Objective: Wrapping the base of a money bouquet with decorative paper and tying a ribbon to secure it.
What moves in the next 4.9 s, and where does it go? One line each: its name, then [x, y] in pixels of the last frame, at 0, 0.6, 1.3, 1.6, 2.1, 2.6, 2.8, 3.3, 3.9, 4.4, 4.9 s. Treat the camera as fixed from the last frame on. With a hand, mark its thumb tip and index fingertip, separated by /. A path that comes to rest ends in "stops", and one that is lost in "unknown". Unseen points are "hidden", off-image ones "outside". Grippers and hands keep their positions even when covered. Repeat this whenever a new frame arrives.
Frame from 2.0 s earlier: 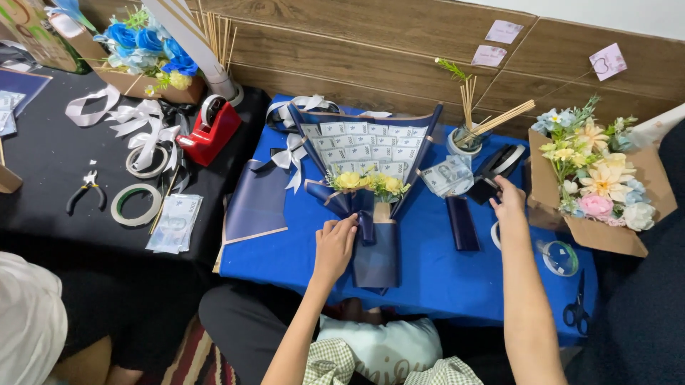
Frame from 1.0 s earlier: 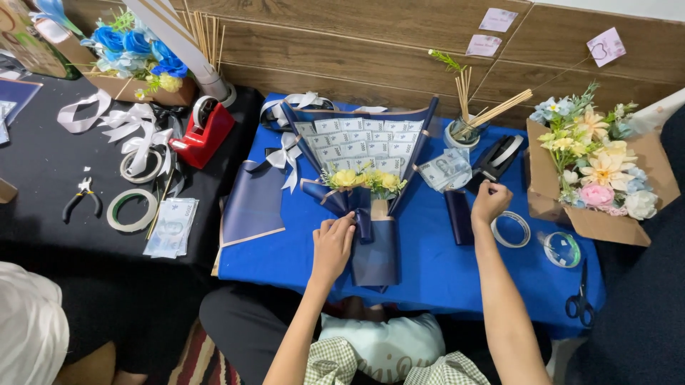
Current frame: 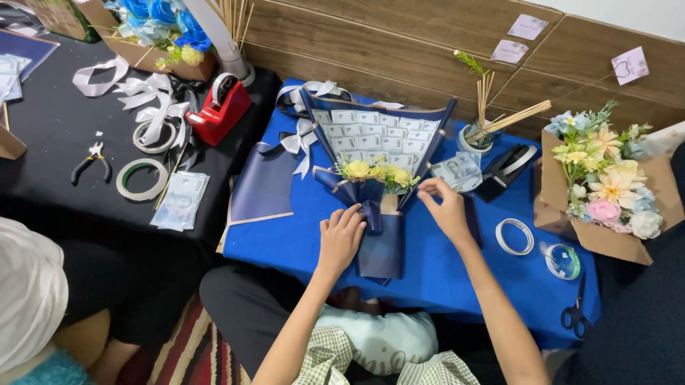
right hand: [418, 192]/[418, 188] [368, 203]/[348, 186] [360, 202]/[335, 188] [358, 201]/[332, 189] [360, 206]/[329, 190] [359, 205]/[325, 185] [359, 196]/[326, 181] [379, 199]/[367, 193] [379, 213]/[363, 210] [378, 213]/[364, 206] [385, 221]/[364, 208]

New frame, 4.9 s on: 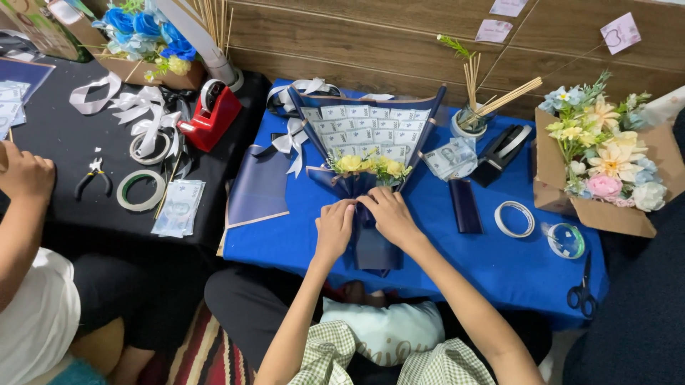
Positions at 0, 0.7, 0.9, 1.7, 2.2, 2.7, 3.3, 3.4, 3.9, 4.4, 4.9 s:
left hand: [351, 206]/[357, 205] [356, 184]/[351, 178] [358, 177]/[354, 177] [350, 175]/[349, 171] [351, 170]/[352, 170] [359, 167]/[350, 171] [354, 175]/[357, 173] [352, 175]/[355, 173] [349, 176]/[353, 173] [342, 175]/[352, 172] [329, 175]/[340, 165]
right hand: [382, 212]/[361, 201] [389, 218]/[369, 207] stops

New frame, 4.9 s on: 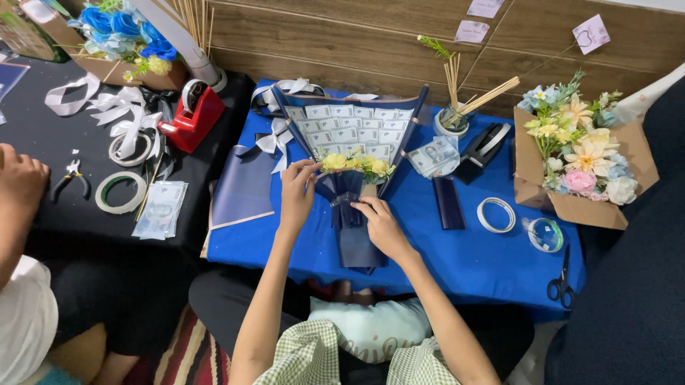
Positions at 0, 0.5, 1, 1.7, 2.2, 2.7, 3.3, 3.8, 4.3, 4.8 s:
left hand: [311, 175]/[321, 165] [327, 219]/[334, 208] [315, 214]/[323, 201] [301, 173]/[313, 176] [297, 175]/[317, 173] [287, 163]/[307, 159] [306, 178]/[314, 171] [301, 167]/[319, 167] [285, 148]/[303, 159] [295, 200]/[313, 199]
right hand: [374, 217]/[354, 207] [378, 217]/[358, 197] [382, 208]/[382, 190] [361, 221]/[374, 217] [371, 223]/[385, 214] [368, 233]/[383, 217] [374, 227]/[387, 211] [364, 235]/[377, 215] [366, 234]/[379, 215] [364, 227]/[378, 213]

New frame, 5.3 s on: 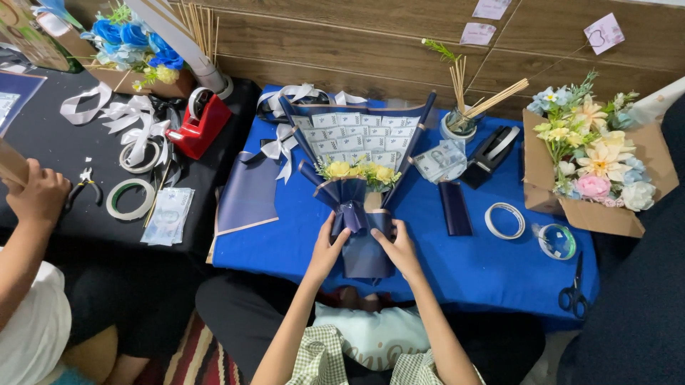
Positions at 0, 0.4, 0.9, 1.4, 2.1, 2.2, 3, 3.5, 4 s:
folded navy wrapping paper: [455, 209] [456, 208] [461, 211] [383, 222] [369, 236] [374, 236] [380, 236] [385, 235] [388, 233]
left hand: [350, 228]/[334, 212] [322, 223]/[321, 211] [296, 223]/[299, 211] [380, 241]/[379, 216] [369, 245]/[373, 234] [374, 242]/[377, 233] [376, 240]/[367, 215] [378, 242]/[371, 220] [385, 241]/[385, 239]
right hand: [370, 230]/[386, 222] [463, 217]/[469, 214] [465, 224]/[480, 218] [385, 247]/[405, 227] [393, 241]/[388, 240] [394, 240]/[388, 241] [395, 238]/[389, 234] [390, 237]/[391, 228] [394, 241]/[395, 238]

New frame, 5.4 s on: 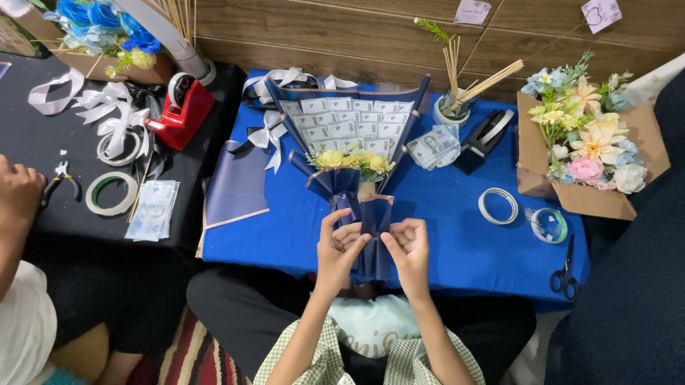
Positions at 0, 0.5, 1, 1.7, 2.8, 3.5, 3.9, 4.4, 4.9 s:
folded navy wrapping paper: [375, 235] [376, 237] [377, 236] [375, 205] [369, 201] stops
left hand: [366, 236]/[349, 211] [366, 237]/[371, 225] [369, 234]/[375, 231] [371, 205]/[375, 197] [359, 199]/[363, 194] [358, 199]/[362, 193] [358, 200]/[355, 196] [361, 197]/[359, 203] [358, 201]/[362, 202]
right hand: [386, 232]/[400, 231] [388, 232]/[403, 228] [389, 236]/[394, 224] [384, 207]/[380, 196] [376, 204]/[373, 196] [373, 211]/[372, 202] [374, 209]/[375, 202] stops

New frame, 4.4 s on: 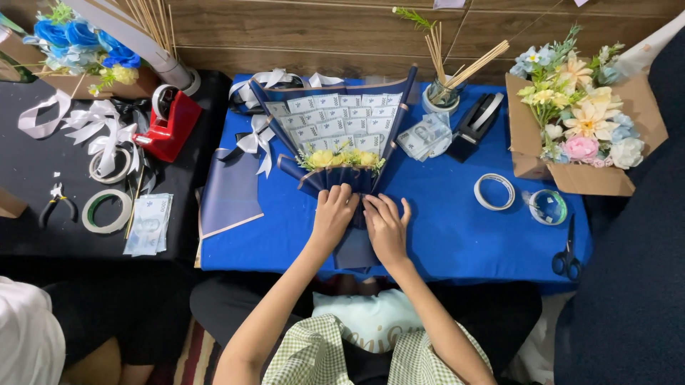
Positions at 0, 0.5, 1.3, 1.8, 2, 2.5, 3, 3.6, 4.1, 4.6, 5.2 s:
left hand: [352, 196]/[350, 202] [350, 200]/[354, 201] [355, 197]/[349, 199] [355, 201]/[354, 191] [355, 202]/[354, 193] [357, 202]/[356, 192] [354, 208]/[356, 194] stops
right hand: [366, 209]/[366, 201] [368, 207]/[369, 203] [371, 206]/[363, 193] [370, 195]/[368, 190] [369, 194]/[369, 190] [372, 194]/[371, 187] [366, 200]/[366, 198] [363, 209]/[366, 200] [363, 211]/[367, 200] [362, 211]/[367, 199] [364, 181]/[372, 184]

